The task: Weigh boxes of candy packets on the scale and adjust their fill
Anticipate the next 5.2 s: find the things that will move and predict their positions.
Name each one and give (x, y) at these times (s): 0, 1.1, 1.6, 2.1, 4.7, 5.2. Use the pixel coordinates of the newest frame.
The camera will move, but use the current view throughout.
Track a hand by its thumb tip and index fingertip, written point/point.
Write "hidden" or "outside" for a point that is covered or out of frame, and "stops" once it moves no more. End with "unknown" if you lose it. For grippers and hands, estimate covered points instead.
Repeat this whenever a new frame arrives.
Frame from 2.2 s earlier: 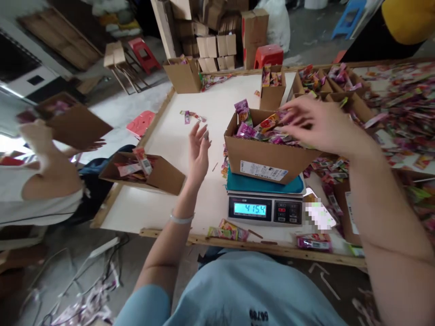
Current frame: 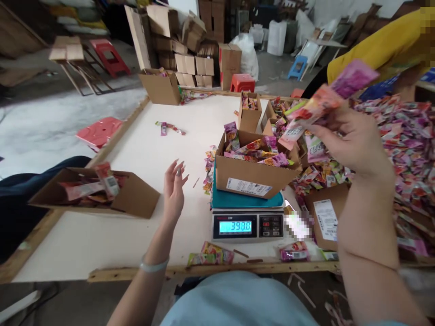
open cardboard box of candy packets: (325, 213) (325, 213) (325, 213) (325, 213) (325, 213) (366, 219)
bunch of pink and purple candy packets: (326, 104) (285, 126) (334, 145) (327, 149) hidden hidden
right hand: (304, 128)/(309, 129) (275, 125)/(297, 128) (329, 143)/(344, 150) (319, 140)/(337, 149) (366, 247)/(360, 249) (369, 251)/(370, 249)

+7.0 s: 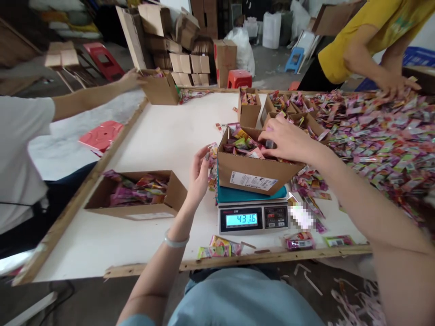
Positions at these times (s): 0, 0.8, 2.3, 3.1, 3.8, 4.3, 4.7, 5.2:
open cardboard box of candy packets: (257, 163) (257, 163) (165, 173) (152, 172) (140, 163) stops
bunch of green and pink candy packets: (266, 145) (358, 94) hidden hidden hidden hidden hidden hidden
orange and pink candy packet: hidden hidden hidden (169, 173) (343, 189) hidden hidden hidden
left hand: (206, 157)/(210, 147) (206, 160)/(208, 150) (171, 186)/(189, 182) (192, 193)/(192, 185) (189, 177)/(183, 171) (192, 174)/(185, 168) (206, 170)/(202, 163) (213, 167)/(209, 159)
right hand: (258, 150)/(261, 141) (384, 76)/(365, 83) (182, 165)/(184, 157) (171, 171)/(155, 167) (347, 190)/(341, 184) (337, 149)/(354, 138) (295, 112)/(294, 108) (274, 124)/(271, 129)

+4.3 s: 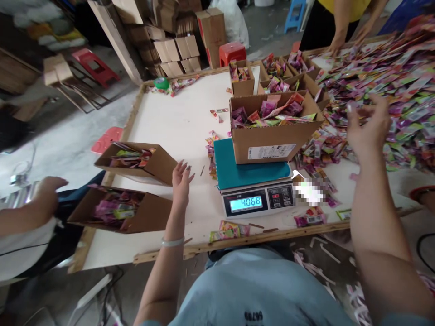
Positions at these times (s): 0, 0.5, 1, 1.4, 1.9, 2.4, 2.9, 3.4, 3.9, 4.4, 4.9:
open cardboard box of candy packets: (273, 129) (273, 129) (273, 129) (273, 129) (238, 138) (188, 157) (137, 177) stops
open cardboard box of candy packets: hidden hidden hidden hidden (385, 131) (385, 131) (385, 131) (245, 144) stops
handful of colorful candy packets: hidden hidden hidden hidden hidden hidden hidden hidden (313, 162) (334, 155) (248, 120)
left hand: (189, 167)/(183, 162) (201, 161)/(197, 154) (207, 157)/(204, 150) (211, 151)/(207, 142) (210, 158)/(205, 152) unknown
right hand: (343, 114)/(364, 97) (286, 78)/(285, 73) (264, 97)/(262, 104) (418, 12)/(378, 47) (239, 103)/(239, 117) unknown

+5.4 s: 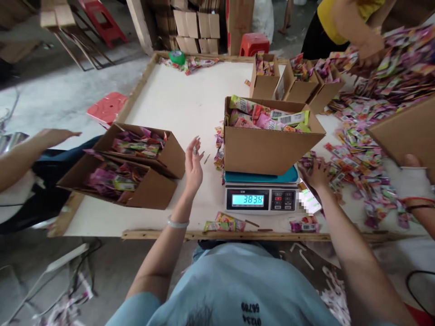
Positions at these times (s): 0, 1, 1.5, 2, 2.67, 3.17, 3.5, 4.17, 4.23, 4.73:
open cardboard box of candy packets: (268, 138) (268, 138) (268, 138) (268, 138) (138, 158) (133, 149) (133, 149) (133, 149) (133, 149) hidden
handful of purple candy packets: (311, 165) (298, 78) (266, 118) hidden hidden hidden hidden hidden hidden hidden
left hand: (193, 152)/(196, 139) (193, 149)/(196, 137) (190, 151)/(194, 140) (217, 164)/(210, 148) (194, 189)/(198, 188) (201, 153)/(204, 148) (213, 147)/(213, 142) (226, 166)/(218, 147) (227, 165)/(218, 146) (227, 163)/(220, 141)
right hand: (301, 166)/(314, 159) (298, 91)/(287, 65) (329, 91)/(324, 83) unknown

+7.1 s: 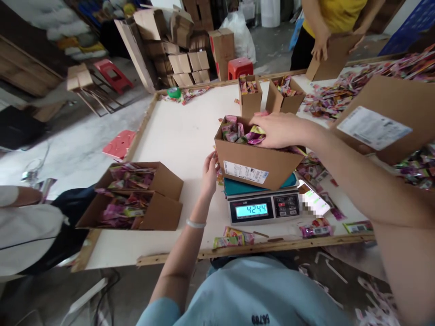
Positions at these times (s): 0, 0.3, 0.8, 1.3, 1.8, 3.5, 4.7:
green and pink candy packet: hidden hidden hidden hidden (279, 108) hidden (320, 101)
bunch of pink and purple candy packets: (257, 134) (256, 122) (304, 108) (353, 95) hidden hidden hidden
right hand: (250, 147)/(257, 138) (244, 129)/(251, 127) unknown

